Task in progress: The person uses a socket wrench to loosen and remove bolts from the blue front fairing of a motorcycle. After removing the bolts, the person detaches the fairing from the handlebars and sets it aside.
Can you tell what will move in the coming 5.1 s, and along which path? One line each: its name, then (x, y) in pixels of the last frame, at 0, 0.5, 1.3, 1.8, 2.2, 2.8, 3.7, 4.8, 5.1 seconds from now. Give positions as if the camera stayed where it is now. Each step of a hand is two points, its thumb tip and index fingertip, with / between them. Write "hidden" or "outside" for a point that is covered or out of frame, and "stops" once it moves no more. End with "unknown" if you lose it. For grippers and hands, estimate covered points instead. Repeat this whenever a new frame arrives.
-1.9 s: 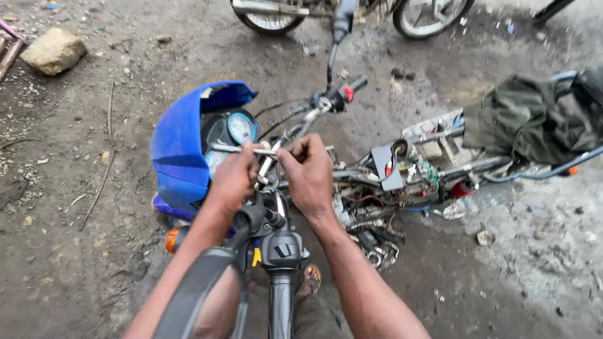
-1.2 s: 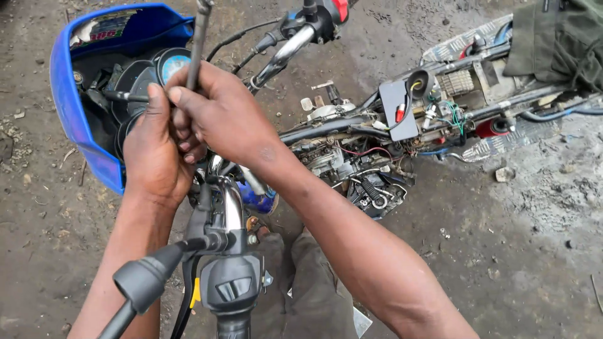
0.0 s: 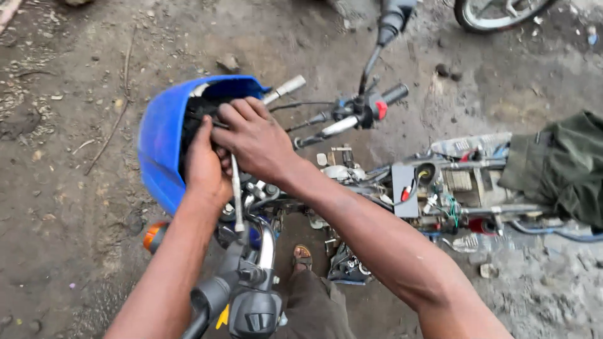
metal Y-shaped socket wrench: (231, 132) (235, 126) (219, 114) (228, 116) (228, 118) (223, 121) (225, 120) (219, 125) (218, 120)
left hand: (207, 117)/(220, 147) (215, 114)/(232, 118) (200, 102)/(215, 110) (208, 106)/(219, 109) (210, 107)/(221, 111) (204, 106)/(216, 110) (211, 106)/(223, 112) (203, 105)/(215, 119) (208, 109)/(220, 121)
right hand: (213, 142)/(222, 139) (251, 110)/(257, 119) (276, 148)/(255, 160) (261, 150)/(244, 164) (255, 129)/(234, 134) (267, 124)/(253, 129) (239, 151)/(227, 164) (265, 144)/(253, 152) (239, 147)/(218, 161)

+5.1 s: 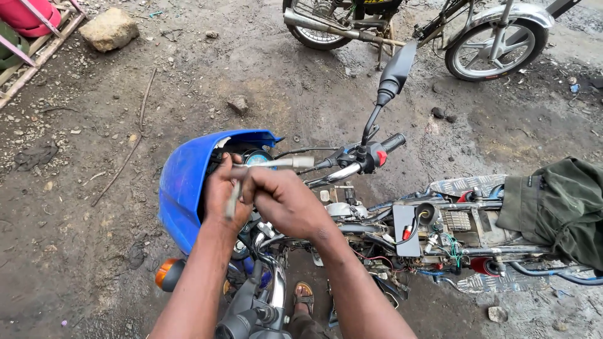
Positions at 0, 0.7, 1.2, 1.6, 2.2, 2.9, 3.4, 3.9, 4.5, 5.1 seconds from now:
metal Y-shaped socket wrench: (239, 167) (245, 168) (241, 166) (240, 165) (243, 165) (246, 171) (246, 169) (250, 176) (279, 194) (276, 198)
left hand: (228, 154)/(238, 165) (232, 159)/(239, 168) (220, 152)/(236, 157) (222, 152)/(236, 157) (221, 153)/(236, 158) (225, 154)/(240, 161) (224, 155)/(240, 160) (231, 161)/(246, 168) (270, 187)/(274, 194) (277, 184)/(286, 195)
right hand: (261, 193)/(244, 206) (265, 182)/(251, 186) (279, 177)/(267, 178) (279, 187)/(268, 190) (286, 182)/(272, 183) (268, 187)/(257, 177) (261, 177)/(271, 180) (316, 171)/(297, 183) (244, 167)/(244, 150) (218, 165)/(213, 168)

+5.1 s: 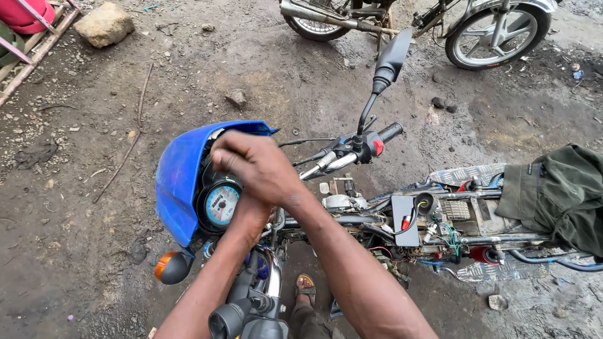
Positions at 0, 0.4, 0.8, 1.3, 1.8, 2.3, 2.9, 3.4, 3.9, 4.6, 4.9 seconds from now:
metal Y-shaped socket wrench: (273, 188) (276, 189) (268, 190) (274, 213) (302, 224) (316, 235) (346, 206) (319, 175) (311, 171) (305, 167) (305, 164)
left hand: (274, 175)/(284, 186) (245, 170)/(267, 182) (243, 172)/(264, 185) (249, 180)/(263, 210) (267, 190)/(271, 202) (278, 193)/(277, 197) unknown
right hand: (212, 154)/(207, 158) (251, 198)/(256, 189) (263, 210)/(261, 209) (290, 206)/(278, 207) (305, 220)/(303, 217) (313, 229)/(305, 221) (342, 198)/(335, 196) (313, 168)/(309, 171) (303, 164)/(300, 165) (294, 160)/(287, 156) (285, 156)/(280, 156)

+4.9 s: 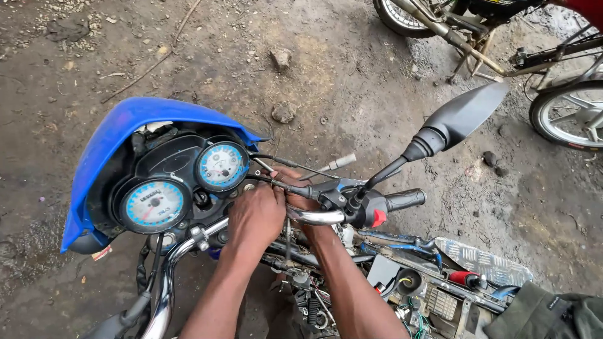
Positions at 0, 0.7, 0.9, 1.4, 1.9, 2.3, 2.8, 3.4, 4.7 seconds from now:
metal Y-shaped socket wrench: (287, 186) (289, 182) (292, 183) (289, 186) (303, 257) (280, 280) (246, 251) (243, 229) (248, 217)
left hand: (276, 190)/(273, 204) (277, 185)/(271, 201) (277, 183)/(271, 201) (276, 183)/(272, 200) (277, 203)/(273, 200) (290, 246)/(277, 252) (252, 233)/(252, 217) (243, 217)/(251, 202) (254, 206)/(259, 195)
right hand: (267, 167)/(263, 162) (275, 172)/(269, 164) (274, 175)/(271, 161) (275, 170)/(270, 165) (302, 230)/(297, 236) (277, 267)/(269, 290) (305, 213)/(297, 223) (251, 163)/(255, 162) (256, 168)/(257, 159)

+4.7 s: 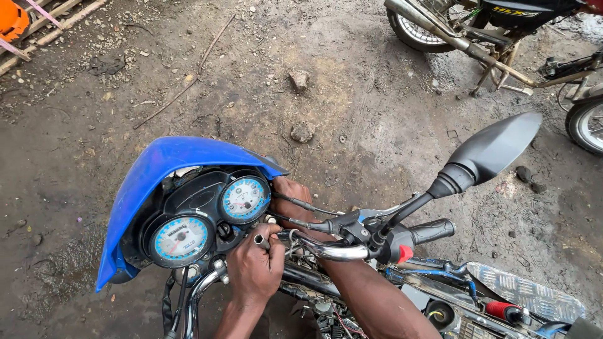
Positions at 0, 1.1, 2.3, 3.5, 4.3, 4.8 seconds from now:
right hand: (274, 197)/(276, 188) (275, 192)/(274, 188) (268, 185)/(275, 192) (271, 188)/(273, 183) stops

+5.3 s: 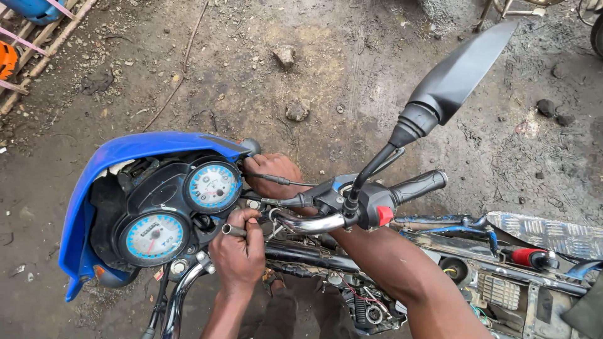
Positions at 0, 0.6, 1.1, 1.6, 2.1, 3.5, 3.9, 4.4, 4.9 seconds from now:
metal Y-shaped socket wrench: (245, 236) (245, 237) (244, 237) (246, 238) (246, 237) (246, 236) (243, 235) (314, 277) (319, 245)
left hand: (248, 223)/(256, 214) (249, 222)/(256, 214) (249, 222)/(256, 214) (249, 222)/(256, 214) (250, 222)/(257, 214) (250, 222)/(257, 214) (247, 223)/(255, 216) (298, 245)/(307, 251) (300, 208)/(311, 216)
right hand: (247, 175)/(254, 169) (248, 172)/(252, 167) (245, 177)/(251, 166) (246, 175)/(251, 165) (250, 176)/(247, 164) (249, 174)/(247, 164) (245, 168)/(246, 167) (321, 253)/(310, 238) (314, 257)/(309, 228)

